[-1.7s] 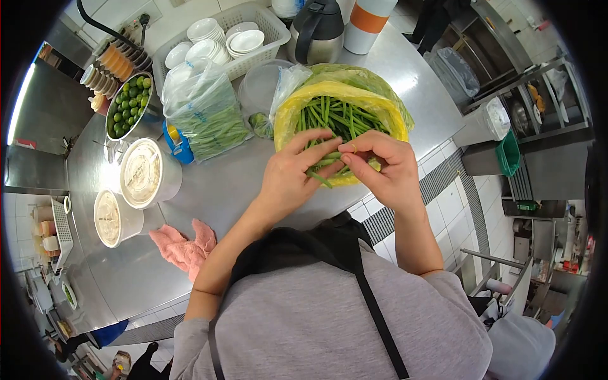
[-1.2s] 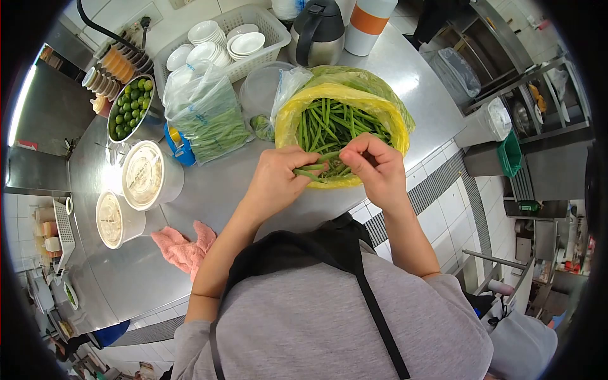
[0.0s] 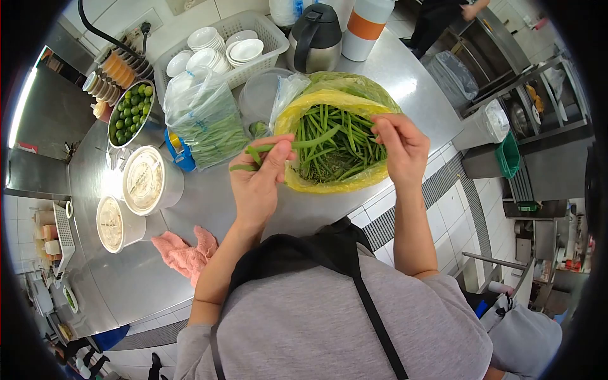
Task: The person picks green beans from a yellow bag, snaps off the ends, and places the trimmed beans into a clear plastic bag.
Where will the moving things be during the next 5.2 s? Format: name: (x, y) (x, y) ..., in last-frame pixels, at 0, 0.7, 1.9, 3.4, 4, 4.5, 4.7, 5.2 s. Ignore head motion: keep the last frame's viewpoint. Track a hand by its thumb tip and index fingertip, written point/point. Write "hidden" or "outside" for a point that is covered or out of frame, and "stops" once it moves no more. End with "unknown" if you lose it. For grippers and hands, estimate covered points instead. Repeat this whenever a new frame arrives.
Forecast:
bunch of green beans: (257, 157) (317, 175) (266, 154) (298, 171) (270, 161) (254, 158) (243, 156) (238, 162)
left hand: (280, 143)/(289, 140) (317, 174)/(327, 157) (289, 142)/(297, 144) (296, 167)/(299, 157) (291, 148)/(301, 147) (271, 138)/(284, 133) (249, 133)/(258, 129) (250, 145)/(256, 138)
right hand: (372, 126)/(368, 125) (345, 166)/(345, 160) (327, 173)/(331, 170) (329, 154)/(330, 151) (309, 167)/(310, 158) (321, 163)/(320, 158) (350, 151)/(346, 144) (305, 170)/(300, 163)

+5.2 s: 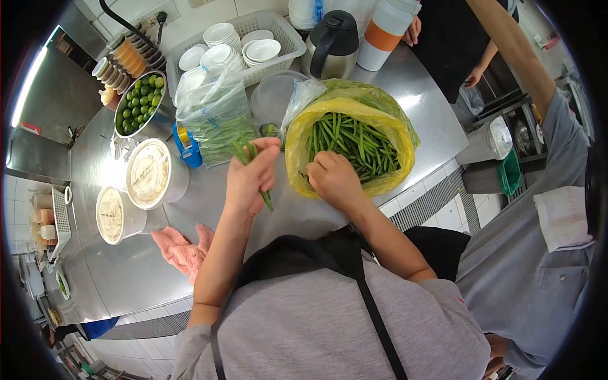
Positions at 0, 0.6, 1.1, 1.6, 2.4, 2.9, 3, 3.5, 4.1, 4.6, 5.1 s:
bunch of green beans: (251, 163) (294, 165) (264, 160) (260, 157) (294, 158) (269, 148) (268, 150) (265, 152) (338, 172) (280, 139) (269, 153)
left hand: (265, 148)/(271, 141) (319, 158)/(322, 163) (281, 137)/(292, 138) (277, 142)/(283, 141) (320, 150)/(322, 154) (283, 133)/(290, 134) (283, 134)/(290, 135) (259, 124)/(267, 132) (341, 176)/(346, 158) (299, 127)/(300, 130) (289, 132)/(295, 125)
right hand: (314, 176)/(310, 168) (343, 153)/(345, 145) (339, 162)/(336, 159) (332, 182)/(337, 182) (360, 145)/(362, 139) (332, 171)/(328, 167) (331, 173)/(331, 172) (342, 164)/(347, 160) (364, 168)/(366, 163) (330, 179)/(329, 170) (377, 140)/(370, 144)

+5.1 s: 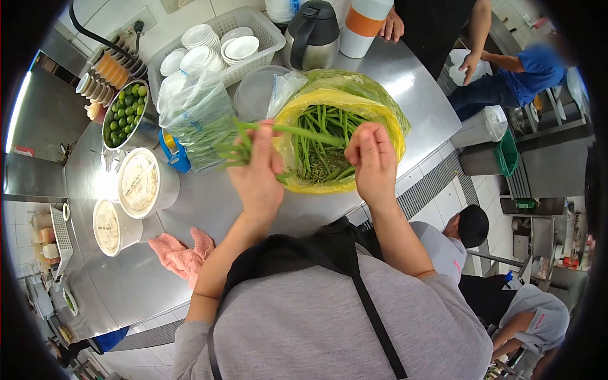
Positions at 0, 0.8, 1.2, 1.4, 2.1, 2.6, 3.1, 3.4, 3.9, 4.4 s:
bunch of green beans: (249, 152) (324, 169) (261, 139) (257, 141) (264, 151) (252, 151) (241, 152) (249, 153) (244, 154) (261, 153)
left hand: (267, 129)/(274, 121) (320, 172)/(331, 151) (286, 129)/(289, 129) (268, 119)/(277, 122) (271, 130)/(277, 128) (255, 125)/(262, 125) (241, 123)/(250, 123) (251, 126)/(258, 125) (240, 126)/(251, 127) (287, 146)/(290, 140)
right hand: (361, 129)/(354, 133) (351, 161)/(356, 160) (339, 153)/(339, 144) (317, 158)/(311, 151) (320, 161)/(318, 157) (315, 156)/(309, 148) (320, 163)/(322, 159) (308, 155)/(308, 143) (325, 153)/(333, 153) (330, 140)/(337, 141)

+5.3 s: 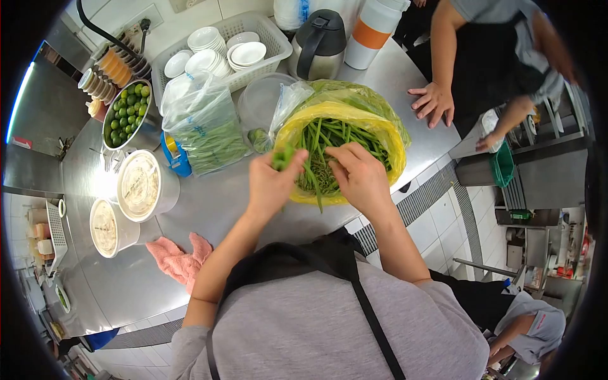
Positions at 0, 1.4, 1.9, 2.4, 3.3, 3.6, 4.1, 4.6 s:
bunch of green beans: (283, 160) (297, 173) (313, 184) (249, 152) (280, 156) (339, 172) (344, 174) (297, 140)
left hand: (304, 154)/(303, 157) (313, 168)/(315, 145) (305, 190)/(310, 173) (255, 127)/(266, 138) (303, 150)/(302, 160) (338, 172)/(349, 159) (349, 170)/(352, 158) (322, 131)/(321, 132)
right hand: (334, 159)/(332, 152) (350, 158)/(357, 160) (336, 179)/(335, 172) (329, 158)/(325, 137) (343, 191)/(351, 189) (360, 172)/(364, 169) (384, 167)/(383, 158) (360, 157)/(356, 145)

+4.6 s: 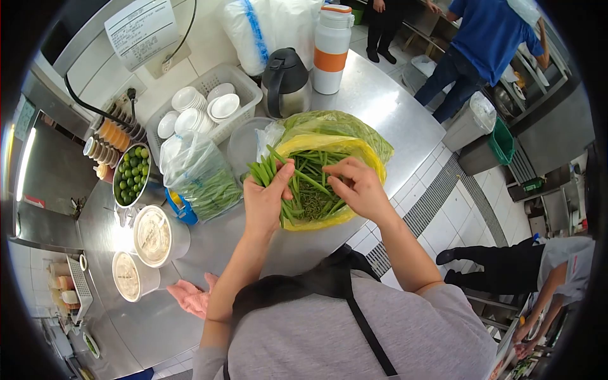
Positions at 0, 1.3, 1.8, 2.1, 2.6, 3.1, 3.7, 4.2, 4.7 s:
bunch of green beans: (271, 178) (293, 195) (252, 188) (255, 190) (258, 196) (236, 193) (303, 174) (282, 188) (270, 202)
left hand: (289, 165)/(290, 165) (303, 197)/(298, 185) (268, 173)/(268, 178) (269, 172)/(271, 178) (272, 178)/(273, 180) (232, 170)/(237, 170) (316, 180)/(312, 170) (279, 156)/(284, 163) (260, 173)/(265, 186)
right hand: (333, 179)/(326, 169) (316, 188)/(313, 178) (332, 171)/(327, 164) (305, 193)/(299, 186) (306, 200)/(306, 199) (303, 195)/(308, 194) (329, 181)/(328, 177) (312, 188)/(307, 179) (330, 209)/(330, 206)

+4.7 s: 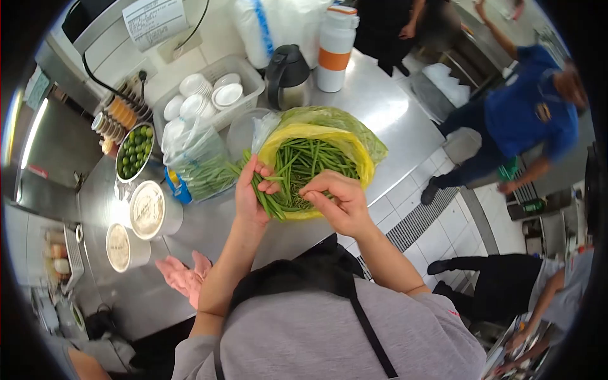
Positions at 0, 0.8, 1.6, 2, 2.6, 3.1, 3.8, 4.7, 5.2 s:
bunch of green beans: (257, 185) (285, 178) (264, 155) (261, 154) (257, 167) (275, 172) (282, 176) (254, 175) (241, 169)
left hand: (250, 157)/(254, 169) (296, 177)/(294, 162) (280, 145)/(282, 148) (275, 141)/(277, 142) (272, 158)/(274, 158) (282, 171)/(288, 175) (298, 181)/(297, 176) (266, 160)/(270, 158) (250, 161)/(252, 158)
right hand: (308, 194)/(308, 192) (329, 165)/(334, 161) (302, 169)/(300, 165) (300, 174)/(299, 172) (318, 157)/(325, 153) (320, 156)/(319, 143) (337, 142)/(335, 150) (300, 185)/(303, 186) (311, 153)/(315, 151)

